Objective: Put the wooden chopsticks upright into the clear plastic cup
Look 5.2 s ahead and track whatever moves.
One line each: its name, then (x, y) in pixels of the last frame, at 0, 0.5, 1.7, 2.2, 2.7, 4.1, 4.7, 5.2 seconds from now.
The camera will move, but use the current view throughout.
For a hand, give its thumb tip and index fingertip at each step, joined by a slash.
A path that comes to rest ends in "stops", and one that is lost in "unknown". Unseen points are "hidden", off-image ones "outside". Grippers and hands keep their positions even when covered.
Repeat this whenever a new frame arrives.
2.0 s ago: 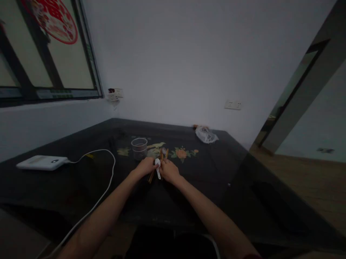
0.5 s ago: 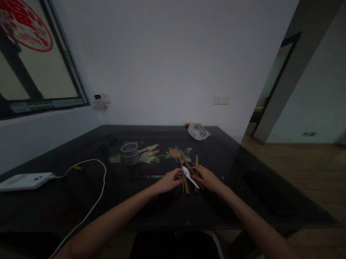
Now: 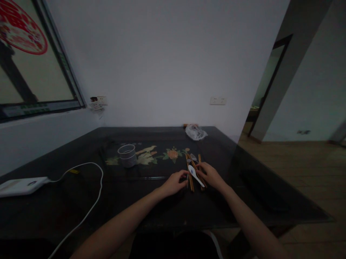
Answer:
clear plastic cup: (128, 155) (128, 155) (127, 156) (128, 156) (148, 152) (174, 163) stops
left hand: (188, 182)/(191, 174) (183, 177)/(188, 176) (117, 154)/(120, 153) (123, 156)/(127, 153) (146, 159)/(147, 152) (174, 173)/(170, 160) (173, 173)/(170, 160) (173, 173)/(168, 158)
right hand: (198, 171)/(196, 167) (205, 163)/(203, 164) (140, 168)/(140, 157) (132, 166)/(133, 153) (154, 164)/(153, 151) (183, 165)/(180, 162) stops

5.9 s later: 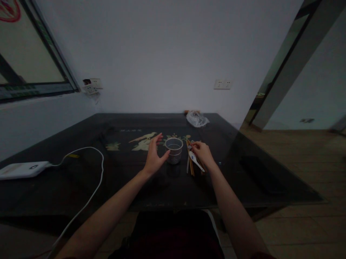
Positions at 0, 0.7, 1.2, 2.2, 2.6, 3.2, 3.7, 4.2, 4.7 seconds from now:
pair of wooden chopsticks: (190, 159) (190, 159) (191, 159) (190, 159) (189, 159) (189, 158) (189, 159) (191, 159) (190, 149)
left hand: (169, 150)/(161, 135) (187, 180)/(194, 170) (187, 180)/(193, 171) stops
right hand: (193, 147)/(191, 146) (194, 148)/(192, 147) (192, 150)/(190, 150) (187, 150)/(187, 149) (186, 151)/(185, 150) (188, 150)/(188, 149) (187, 150)/(187, 146) (186, 148)/(188, 146) (187, 141)/(187, 139)

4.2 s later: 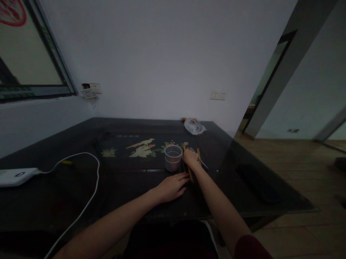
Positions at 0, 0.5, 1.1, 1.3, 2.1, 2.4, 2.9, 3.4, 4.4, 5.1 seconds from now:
pair of wooden chopsticks: (189, 166) (189, 156) (192, 147) (189, 148) (182, 153) (183, 152) (182, 151) (181, 152) (185, 132) (173, 141)
left hand: (185, 188)/(191, 181) (185, 188)/(191, 181) (185, 185)/(191, 181) (184, 178)/(189, 177) (181, 173)/(183, 172) (181, 174)/(182, 174) stops
right hand: (184, 155)/(186, 153) (186, 147)/(185, 146) (192, 137)/(191, 137) (186, 140)/(187, 141) (178, 156)/(179, 155) (180, 157)/(180, 154) (180, 155)/(178, 153) (180, 156)/(179, 154) (183, 130)/(183, 130) (170, 142)/(172, 141)

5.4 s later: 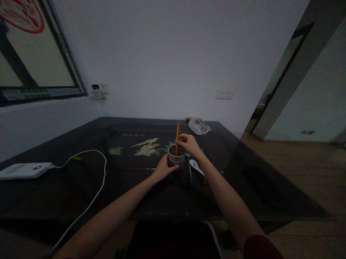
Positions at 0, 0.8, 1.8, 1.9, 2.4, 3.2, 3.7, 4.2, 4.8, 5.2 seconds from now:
clear plastic cup: (176, 157) (176, 157) (177, 157) (177, 157) (177, 157) (177, 156) (184, 158) stops
left hand: (179, 166)/(174, 154) (179, 166)/(174, 154) (179, 166)/(175, 154) (179, 166)/(175, 154) (179, 166)/(175, 154) (178, 166)/(174, 154) (171, 156)/(165, 144) (202, 193)/(208, 192) (201, 156)/(198, 154) (203, 158)/(198, 155)
right hand: (175, 142)/(177, 141) (175, 140)/(177, 141) (175, 138)/(176, 140) (176, 138)/(176, 140) (175, 138)/(176, 140) (197, 145)/(195, 145) (204, 153)/(202, 153) (204, 154)/(203, 155) stops

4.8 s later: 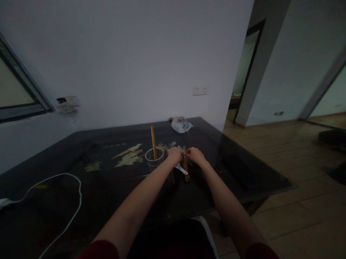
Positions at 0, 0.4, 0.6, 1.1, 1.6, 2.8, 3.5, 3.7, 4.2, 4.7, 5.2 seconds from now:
pair of wooden chopsticks: (184, 164) (185, 164) (185, 164) (183, 158) (185, 153) (161, 151) (160, 160) (160, 160) (158, 161) (156, 160) (128, 134)
left hand: (182, 155)/(180, 153) (185, 156)/(181, 153) (186, 155)/(180, 153) (182, 149)/(180, 149) (184, 143)/(182, 145) (163, 149)/(162, 149) (161, 160)/(159, 162) (161, 161)/(158, 162) (159, 162)/(157, 163) (157, 160)/(157, 159) (128, 132)/(129, 132)
right hand: (186, 155)/(187, 155) (186, 154)/(187, 154) (186, 154)/(187, 154) (185, 151)/(186, 153) (186, 148)/(185, 152) (160, 165)/(164, 169) (158, 175)/(161, 177) (158, 175)/(161, 176) (158, 175)/(161, 176) (167, 155)/(167, 157) (162, 172)/(163, 155)

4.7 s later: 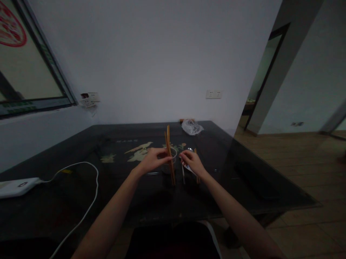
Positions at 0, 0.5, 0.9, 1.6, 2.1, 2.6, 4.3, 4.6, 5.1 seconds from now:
pair of wooden chopsticks: (170, 158) (147, 130) (159, 135) (165, 142) stops
left hand: (172, 158)/(172, 158) (148, 129)/(148, 129) (161, 132)/(159, 135) (167, 143)/(163, 146) stops
right hand: (180, 155)/(179, 157) (173, 171)/(174, 155) (170, 172)/(172, 157) (168, 172)/(170, 158) (169, 171)/(172, 158) (169, 171)/(172, 157) (175, 168)/(174, 155) (189, 157)/(187, 155) (196, 159)/(198, 160)

